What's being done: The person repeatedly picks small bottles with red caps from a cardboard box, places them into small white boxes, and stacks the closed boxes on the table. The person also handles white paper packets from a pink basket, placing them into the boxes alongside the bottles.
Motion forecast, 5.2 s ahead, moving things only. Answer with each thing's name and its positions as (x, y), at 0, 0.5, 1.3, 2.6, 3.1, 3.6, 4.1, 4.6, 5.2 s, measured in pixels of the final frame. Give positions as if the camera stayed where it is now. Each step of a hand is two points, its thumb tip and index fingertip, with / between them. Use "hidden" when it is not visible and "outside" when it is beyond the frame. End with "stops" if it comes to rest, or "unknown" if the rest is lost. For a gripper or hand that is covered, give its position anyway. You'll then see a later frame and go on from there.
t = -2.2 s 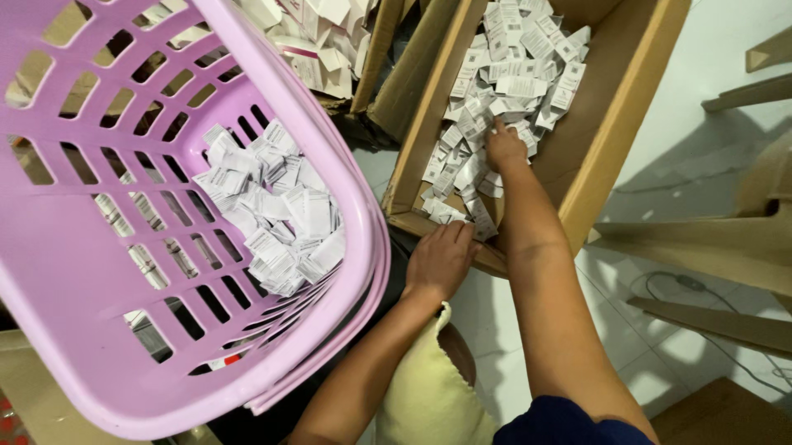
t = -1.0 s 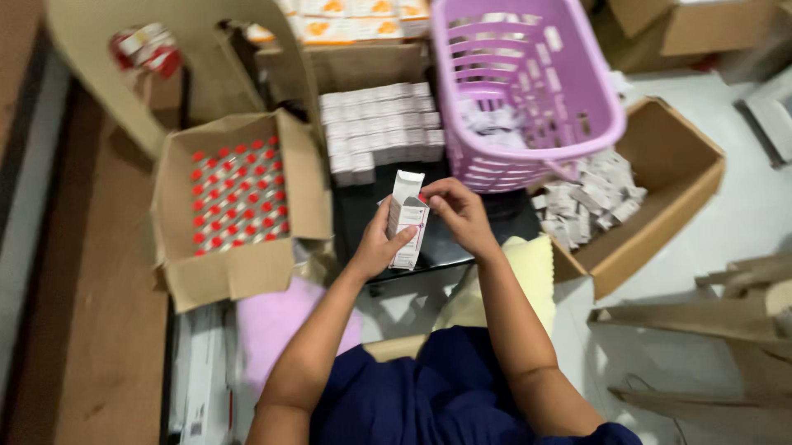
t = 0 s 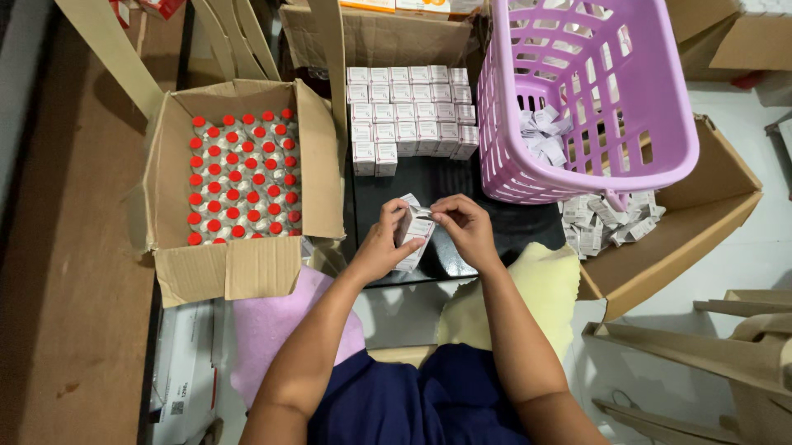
small white carton: (415, 241) (414, 238) (401, 230) (386, 225) (386, 225) (386, 225) (365, 206) (371, 207) (388, 212)
small red-capped bottle: (446, 222) (446, 222) (446, 222) (440, 210) (436, 212) (444, 211) (443, 206) (437, 203) (413, 199)
folded white paper leaflet: (410, 200) (410, 200) (410, 200) (430, 205) (430, 213) (438, 210) (437, 207) (428, 207) (402, 204)
left hand: (421, 241)/(403, 203) (422, 244)/(410, 205) (404, 247)/(393, 214) (444, 255)/(433, 220) (439, 223)/(428, 204) (435, 240)/(426, 212) (383, 211)/(344, 190) (384, 215)/(358, 192) (402, 226)/(387, 195)
right hand: (435, 217)/(435, 213) (434, 226)/(434, 222) (413, 225)/(408, 219) (449, 202)/(440, 197) (450, 212)/(446, 200) (431, 216)/(448, 195) (429, 217)/(448, 192) (427, 211)/(441, 188) (413, 206)/(408, 187)

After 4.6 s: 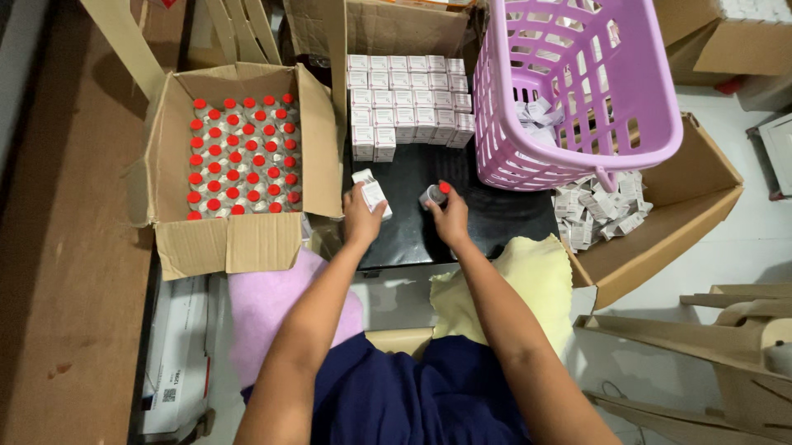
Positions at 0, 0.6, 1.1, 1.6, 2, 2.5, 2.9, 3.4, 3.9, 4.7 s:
small white carton: (372, 195) (391, 198) (401, 198) (404, 202) (406, 203) (405, 201) (402, 194) (403, 199) (405, 198) (415, 155)
small red-capped bottle: (437, 194) (416, 186) (414, 192) (410, 203) (408, 205) (405, 202) hidden hidden hidden hidden
folded white paper leaflet: (428, 198) (405, 190) (404, 194) hidden hidden hidden hidden hidden hidden hidden
left hand: (385, 204)/(360, 181) (403, 214)/(390, 182) (405, 215)/(391, 190) (403, 216)/(396, 188) (404, 219)/(399, 189) (406, 218)/(393, 189) (400, 203)/(398, 174) (402, 203)/(407, 183) (397, 204)/(407, 185) (388, 173)/(373, 142)
right hand: (427, 202)/(440, 181) (415, 193)/(411, 175) (403, 206)/(413, 181) (404, 214)/(412, 195) (407, 218)/(412, 204) (410, 195)/(418, 182) (410, 198)/(416, 188) (414, 197)/(412, 193) (409, 209)/(409, 201) (417, 161)/(419, 161)

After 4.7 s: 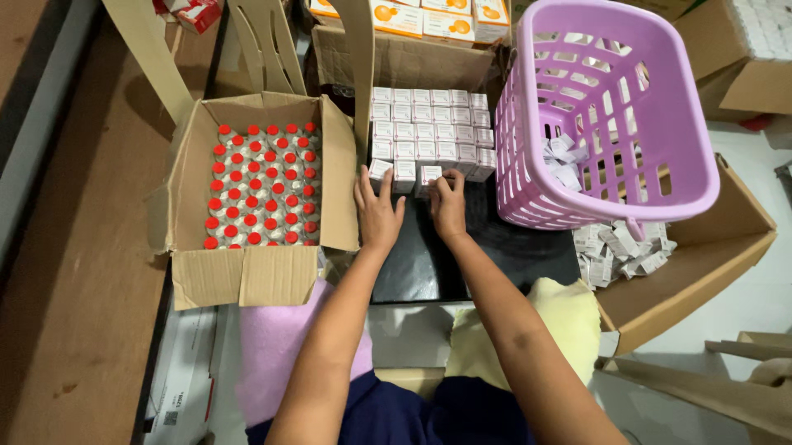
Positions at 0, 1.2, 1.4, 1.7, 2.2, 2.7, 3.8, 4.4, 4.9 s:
small red-capped bottle: hidden hidden hidden (288, 203) (280, 191) (411, 210) (427, 248) stops
left hand: (403, 198)/(389, 169) (258, 173)/(252, 162) (258, 172)/(251, 160) (262, 171)/(255, 159) (257, 162)/(253, 151) (399, 202)/(400, 190) (584, 292)/(593, 284) (579, 294)/(584, 289) (576, 302)/(585, 297)
right hand: (432, 186)/(434, 186) (290, 204)/(299, 204) (291, 204)/(300, 204) (301, 208)/(304, 209) (289, 204)/(290, 195) (409, 205)/(416, 198) (582, 291)/(584, 281) (564, 279)/(566, 278) (545, 262)/(561, 252)

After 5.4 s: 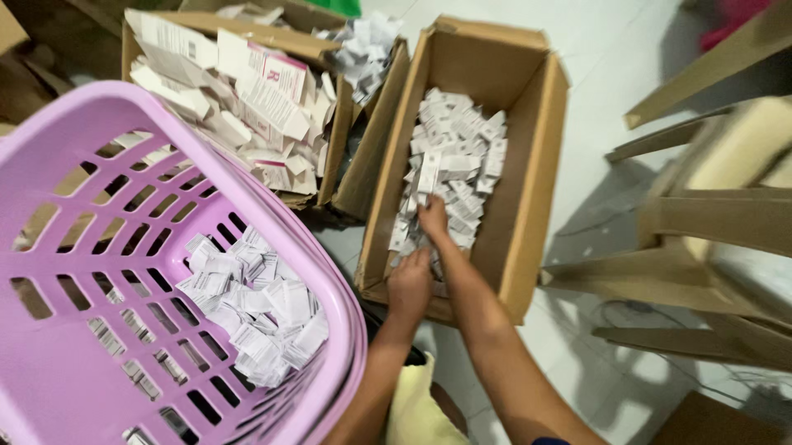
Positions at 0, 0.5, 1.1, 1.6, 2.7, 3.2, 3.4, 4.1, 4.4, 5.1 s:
small white carton: (429, 174) (421, 260) outside outside outside outside stops
pink plastic basket: (179, 278) (179, 278) (179, 278) (179, 278) (168, 261) (146, 291) (207, 254) (165, 284) (142, 288) (109, 300)
left hand: (424, 266)/(426, 250) (437, 315)/(426, 271) outside outside outside outside outside outside outside outside
right hand: (415, 200)/(424, 191) (447, 259)/(449, 256) outside (212, 427)/(207, 407) outside outside (286, 424)/(283, 408) (293, 238)/(276, 233) (236, 236)/(234, 231) outside

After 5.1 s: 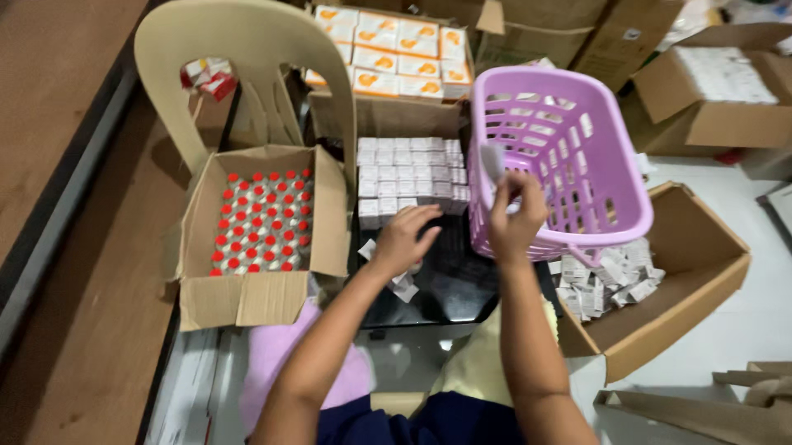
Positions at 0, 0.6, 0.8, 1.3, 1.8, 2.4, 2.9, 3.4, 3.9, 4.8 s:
small red-capped bottle: (411, 270) (411, 270) (396, 267) (399, 260) (401, 269) (393, 255) (397, 249) (417, 241) (431, 241) (423, 243)
small white carton: (390, 272) (390, 272) (390, 272) (390, 272) (390, 272) (390, 272) (390, 272) (389, 261) (389, 245) (388, 253)
folded white paper leaflet: (494, 164) (406, 239) (408, 240) (408, 255) (410, 272) (401, 260) (403, 253) (413, 248) (426, 245) hidden
left hand: (437, 229)/(437, 215) (395, 275)/(395, 252) (401, 269)/(401, 259) (400, 264)/(400, 250) (398, 268)/(402, 254) (392, 258)/(392, 246) (391, 255)/(389, 233) (384, 276)/(384, 251) (388, 259)/(379, 235) (391, 271)/(378, 221)
right hand: (504, 180)/(505, 181) (415, 242)/(414, 236) (416, 243)/(416, 237) (414, 255)/(410, 252) (407, 255)/(401, 265) (398, 270)/(398, 253) (394, 261)/(403, 240) (410, 250)/(414, 239) (420, 249)/(429, 239) (397, 273)/(392, 240)

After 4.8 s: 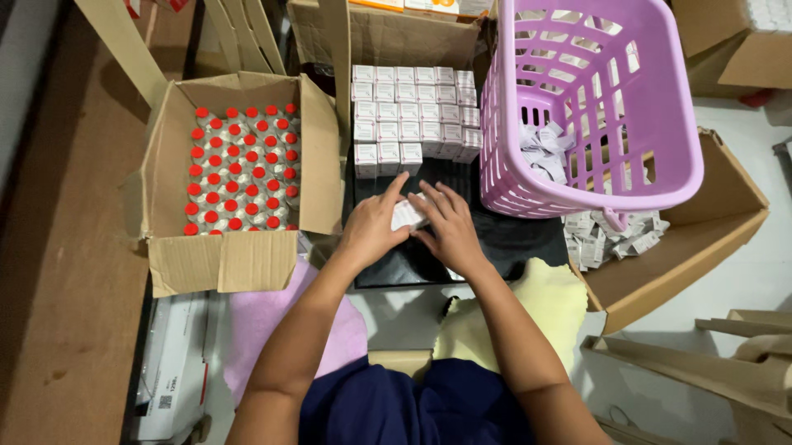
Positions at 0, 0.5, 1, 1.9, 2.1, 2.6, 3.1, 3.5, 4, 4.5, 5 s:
small red-capped bottle: (450, 200) (446, 204) (446, 204) (446, 204) (446, 204) (446, 204) (449, 202) (426, 198) (419, 218) stops
small white carton: (410, 213) (410, 194) (420, 195) (418, 195) (412, 202) (394, 202) (395, 199) (395, 201) (409, 210) (412, 217) (415, 217)
folded white paper leaflet: hidden hidden hidden hidden hidden (435, 209) (443, 202) (415, 201) (412, 216) (410, 221) hidden
left hand: (411, 232)/(399, 171) (415, 208)/(400, 173) (417, 220)/(408, 170) (419, 228)/(397, 157) (421, 225)/(406, 172) (407, 209)/(386, 182) (409, 211)/(385, 196) (407, 217)/(391, 194) (407, 223)/(401, 193) (403, 229)/(408, 198) (404, 229)/(410, 198)
right hand: (417, 233)/(415, 197) (414, 212)/(415, 184) (441, 195)/(449, 186) (453, 184)/(453, 185) (441, 195)/(435, 196) (417, 220)/(465, 182) (438, 207)/(458, 185) (418, 208)/(422, 185) (422, 225)/(419, 201) (419, 234)/(416, 209) (419, 230)/(420, 211)

